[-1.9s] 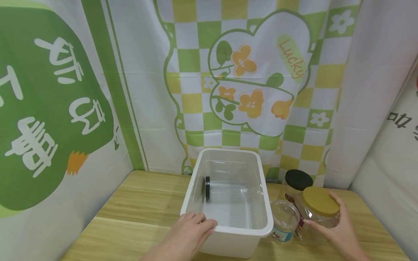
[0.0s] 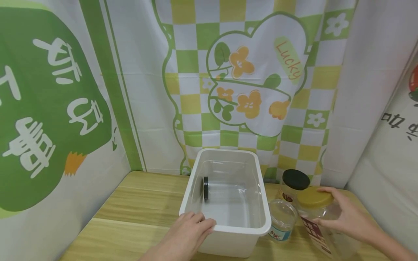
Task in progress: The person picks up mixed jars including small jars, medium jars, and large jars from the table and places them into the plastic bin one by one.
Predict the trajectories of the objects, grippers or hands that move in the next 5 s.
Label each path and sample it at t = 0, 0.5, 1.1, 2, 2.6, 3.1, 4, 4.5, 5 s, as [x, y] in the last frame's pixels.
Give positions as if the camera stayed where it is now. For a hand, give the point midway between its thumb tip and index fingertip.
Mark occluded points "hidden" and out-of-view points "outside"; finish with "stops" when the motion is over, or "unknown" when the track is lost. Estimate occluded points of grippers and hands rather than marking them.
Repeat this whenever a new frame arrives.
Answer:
large clear jar with yellow lid and purple label: [326, 225] [329, 224] [330, 218] [326, 209] [317, 200] [309, 193] [300, 184] [291, 177] [282, 176]
right hand: [307, 203] [306, 201] [305, 195] [298, 186] [287, 180] [279, 176] [267, 167] [259, 162] [251, 160]

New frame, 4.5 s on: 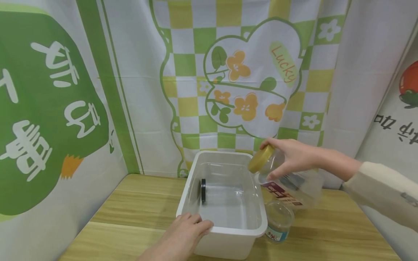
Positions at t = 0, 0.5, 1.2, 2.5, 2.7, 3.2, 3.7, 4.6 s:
large clear jar with yellow lid and purple label: [287, 178] [278, 176] [264, 176] [239, 175] [238, 178] [234, 184] [231, 189] [227, 205]
right hand: [256, 163] [247, 161] [234, 162] [211, 163] [209, 167] [206, 172] [204, 177] [203, 178]

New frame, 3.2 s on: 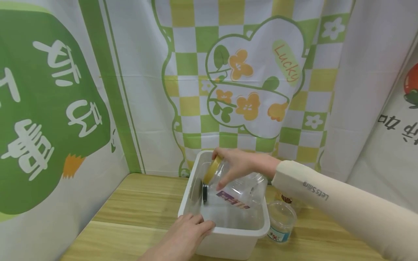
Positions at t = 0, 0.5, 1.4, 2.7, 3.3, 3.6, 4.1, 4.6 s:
large clear jar with yellow lid and purple label: [236, 184] [233, 190] [229, 206] stops
right hand: [208, 172] [206, 177] [205, 178] [231, 170] [255, 169] [264, 177] [274, 192] [276, 203]

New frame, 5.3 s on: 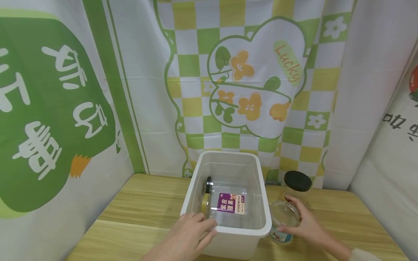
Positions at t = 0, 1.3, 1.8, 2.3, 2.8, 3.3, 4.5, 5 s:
clear jar with blue label: [283, 223] [286, 221] [290, 218] [293, 215] [294, 209] [291, 198] [286, 183] [280, 178]
right hand: [275, 209] [274, 210] [276, 207] [277, 201] [279, 193] [275, 186] [267, 172] [260, 167]

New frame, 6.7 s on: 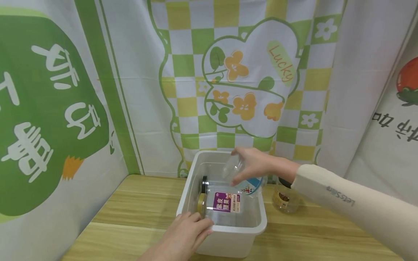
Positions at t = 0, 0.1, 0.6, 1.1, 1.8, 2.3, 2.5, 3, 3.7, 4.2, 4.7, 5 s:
clear jar with blue label: [243, 176] [242, 177] [238, 179] [234, 180] [230, 192] [225, 177] stops
right hand: [226, 167] [224, 167] [220, 171] [216, 171] [212, 171] [221, 169] [226, 167] [238, 164] [252, 162] [258, 163] [261, 164] [267, 164]

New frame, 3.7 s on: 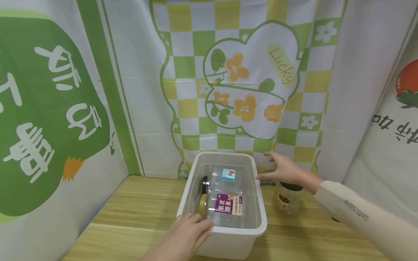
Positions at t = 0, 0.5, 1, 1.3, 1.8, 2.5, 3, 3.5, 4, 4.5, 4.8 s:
right hand: [253, 163] [258, 164] [261, 165] [267, 166] [276, 169] [284, 176] [286, 180] [285, 182] [284, 182] [282, 181] [283, 179]

